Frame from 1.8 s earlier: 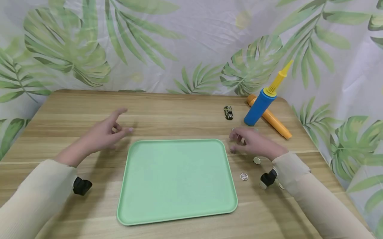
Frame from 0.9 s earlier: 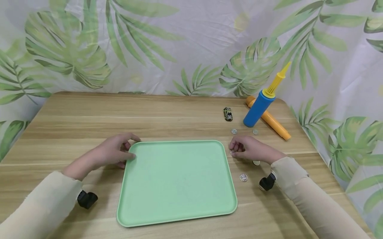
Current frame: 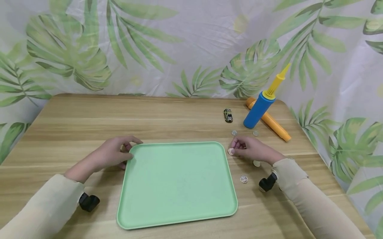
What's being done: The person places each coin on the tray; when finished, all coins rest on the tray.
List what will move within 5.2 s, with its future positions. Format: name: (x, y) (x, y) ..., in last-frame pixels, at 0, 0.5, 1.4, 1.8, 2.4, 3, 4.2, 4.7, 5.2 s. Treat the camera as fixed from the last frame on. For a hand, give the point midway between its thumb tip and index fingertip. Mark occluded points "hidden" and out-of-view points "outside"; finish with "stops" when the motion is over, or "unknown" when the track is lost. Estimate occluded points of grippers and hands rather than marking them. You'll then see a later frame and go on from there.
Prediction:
silver coin: (231, 151) (212, 139) (163, 153) (156, 155) (151, 155) stops
silver coin: (234, 133) (234, 133) (234, 133) (234, 133) (234, 133) (234, 133) hidden (233, 135) (218, 132)
right hand: (224, 150) (206, 138) (157, 153) (149, 155) (145, 154) (170, 154) (224, 130) (224, 133) (210, 131)

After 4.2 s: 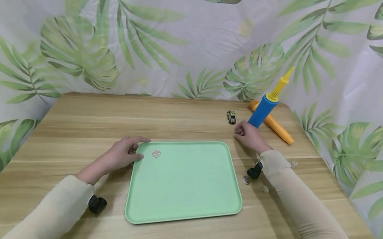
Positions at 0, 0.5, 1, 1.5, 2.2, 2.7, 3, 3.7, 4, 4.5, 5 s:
silver coin: hidden (236, 136) (221, 132) (186, 148) (171, 153) stops
right hand: (227, 132) (227, 134) (213, 132) (179, 147) (164, 152) (163, 153) (167, 152) (229, 137) (248, 136) stops

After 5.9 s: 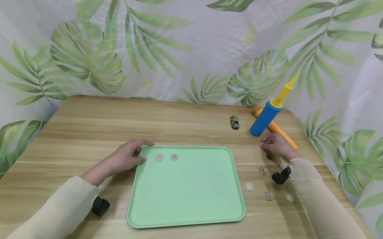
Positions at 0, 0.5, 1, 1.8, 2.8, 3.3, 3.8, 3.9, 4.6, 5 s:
silver coin: (262, 142) (264, 143) (255, 145) (211, 147) (186, 155) stops
right hand: (253, 143) (254, 145) (246, 144) (203, 147) (179, 155) (179, 154) (179, 154) (179, 154) (213, 152) (235, 156)

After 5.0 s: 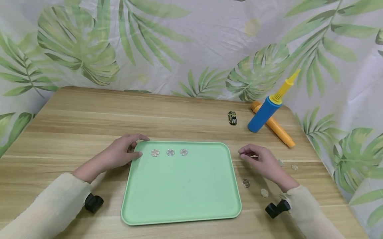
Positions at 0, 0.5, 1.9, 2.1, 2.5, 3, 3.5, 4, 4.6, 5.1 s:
silver coin: hidden hidden (259, 167) (258, 169) (249, 159) (221, 153) (200, 152) stops
right hand: (233, 153) (248, 160) (249, 167) (248, 167) (241, 157) (213, 152) (193, 151) (190, 151) (190, 152) (193, 150)

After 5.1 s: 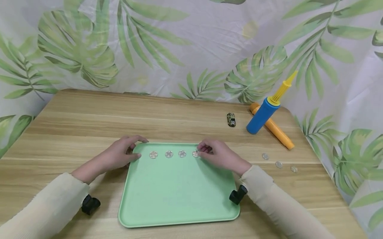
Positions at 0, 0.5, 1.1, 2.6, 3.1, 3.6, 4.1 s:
silver coin: (264, 156) (264, 156) (264, 156) (260, 155) (238, 148) (215, 153) (211, 153)
right hand: (191, 151) (229, 147) (255, 154) (249, 154) (228, 148) (207, 153) (202, 153)

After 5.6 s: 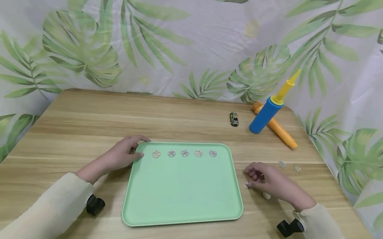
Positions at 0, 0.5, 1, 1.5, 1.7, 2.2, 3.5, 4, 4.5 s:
silver coin: (247, 185) (247, 184) (246, 183) (244, 179) (244, 164) (202, 155) (152, 171) stops
right hand: (236, 178) (235, 180) (234, 180) (234, 177) (234, 164) (194, 155) (145, 173) (145, 173) (171, 167)

